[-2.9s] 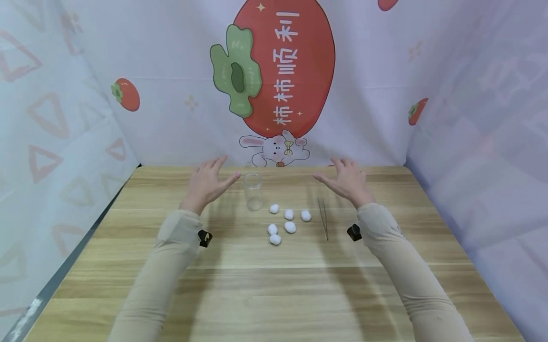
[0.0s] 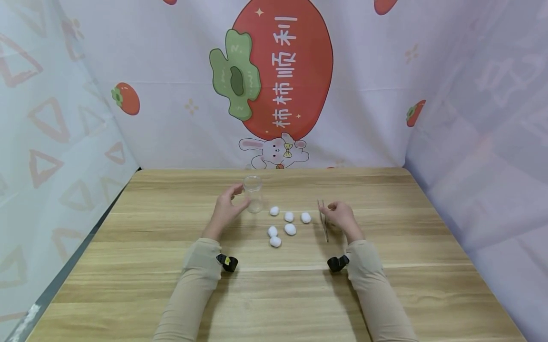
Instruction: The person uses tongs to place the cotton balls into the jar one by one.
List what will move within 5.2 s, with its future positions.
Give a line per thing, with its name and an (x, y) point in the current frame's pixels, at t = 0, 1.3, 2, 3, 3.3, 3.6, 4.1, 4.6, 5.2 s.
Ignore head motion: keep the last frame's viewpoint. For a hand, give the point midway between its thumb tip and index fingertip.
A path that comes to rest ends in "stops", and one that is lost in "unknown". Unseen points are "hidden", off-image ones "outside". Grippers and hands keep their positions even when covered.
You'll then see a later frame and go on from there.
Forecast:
left hand: (246, 193) (253, 191) (255, 193) (255, 197) (256, 199) stops
right hand: (325, 209) (324, 221) (323, 223) (322, 221) (322, 220) (322, 220) (323, 220) (327, 221) (328, 223)

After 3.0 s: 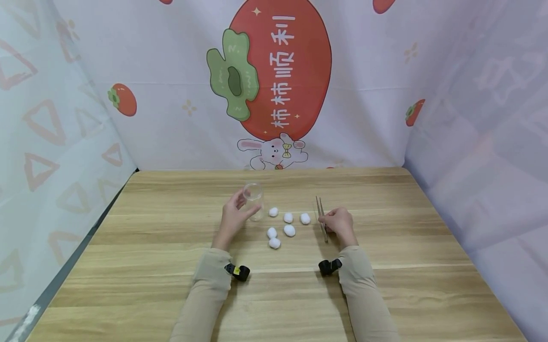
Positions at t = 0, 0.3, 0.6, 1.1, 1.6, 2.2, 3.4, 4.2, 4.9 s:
right hand: (322, 222) (322, 221) (321, 220) (322, 221) (326, 222) (328, 224) (329, 233) stops

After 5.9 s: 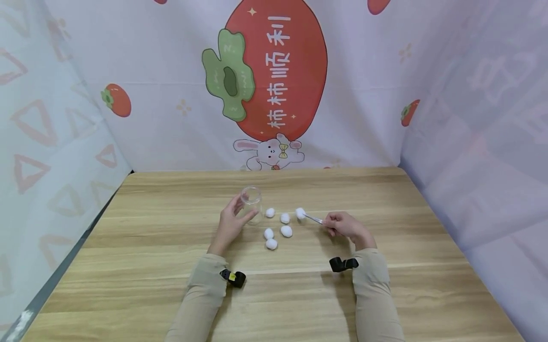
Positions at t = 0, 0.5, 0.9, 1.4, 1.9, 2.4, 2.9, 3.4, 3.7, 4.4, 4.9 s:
metal tweezers: (320, 222) (319, 219) (317, 217) (310, 213) (306, 210) (301, 206) (294, 201) (286, 199) (282, 198) (275, 198) (274, 197)
white cotton ball: (301, 214) (298, 210) (296, 208) (289, 204) (286, 202) (280, 198) (273, 194) (264, 191) (261, 191) (253, 191) (254, 219)
right hand: (326, 227) (324, 224) (322, 222) (316, 219) (312, 216) (307, 212) (301, 207) (291, 205) (289, 204) (282, 203) (281, 203)

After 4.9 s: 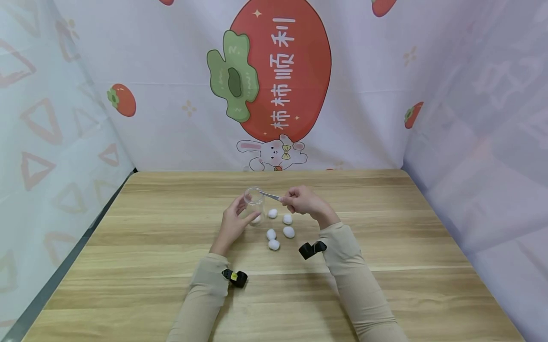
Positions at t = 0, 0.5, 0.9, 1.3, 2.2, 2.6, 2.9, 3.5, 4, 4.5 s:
metal tweezers: (277, 198) (279, 198) (282, 199) (285, 202) (288, 212) (289, 217) (290, 220) (304, 220) stops
right hand: (284, 204) (285, 205) (288, 207) (291, 209) (293, 220) (293, 223) (294, 225) (308, 224) (314, 227) (313, 228)

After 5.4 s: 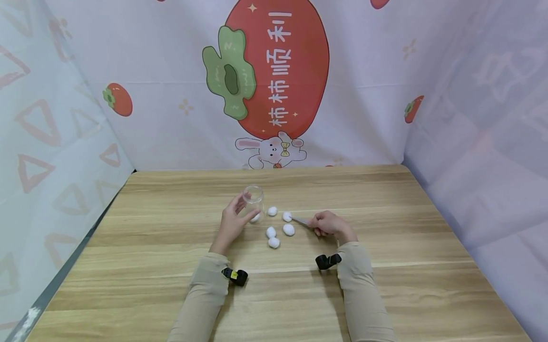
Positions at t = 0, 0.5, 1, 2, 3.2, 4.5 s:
metal tweezers: (305, 222) (305, 222) (306, 219) (306, 211) (298, 202) (285, 198)
white cotton ball: (287, 217) (288, 216) (288, 211) (287, 202) (277, 194) (263, 189)
right hand: (312, 228) (312, 227) (312, 225) (313, 218) (305, 210) (292, 205)

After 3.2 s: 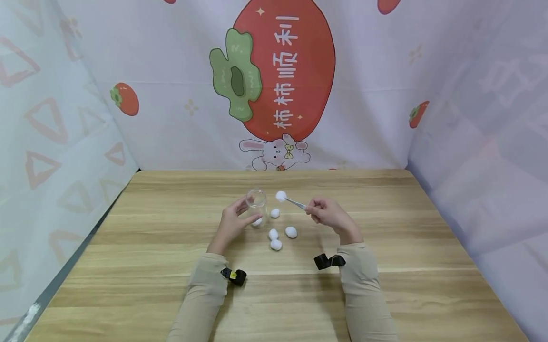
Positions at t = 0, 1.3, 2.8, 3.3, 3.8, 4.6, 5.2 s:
metal tweezers: (301, 205) (289, 201) (279, 202) (279, 202) (280, 203) (285, 208) (291, 209)
white cotton ball: (281, 197) (267, 191) (258, 196) (262, 216) stops
right hand: (308, 213) (296, 207) (286, 209) (286, 210) (287, 210) (292, 216) (297, 216)

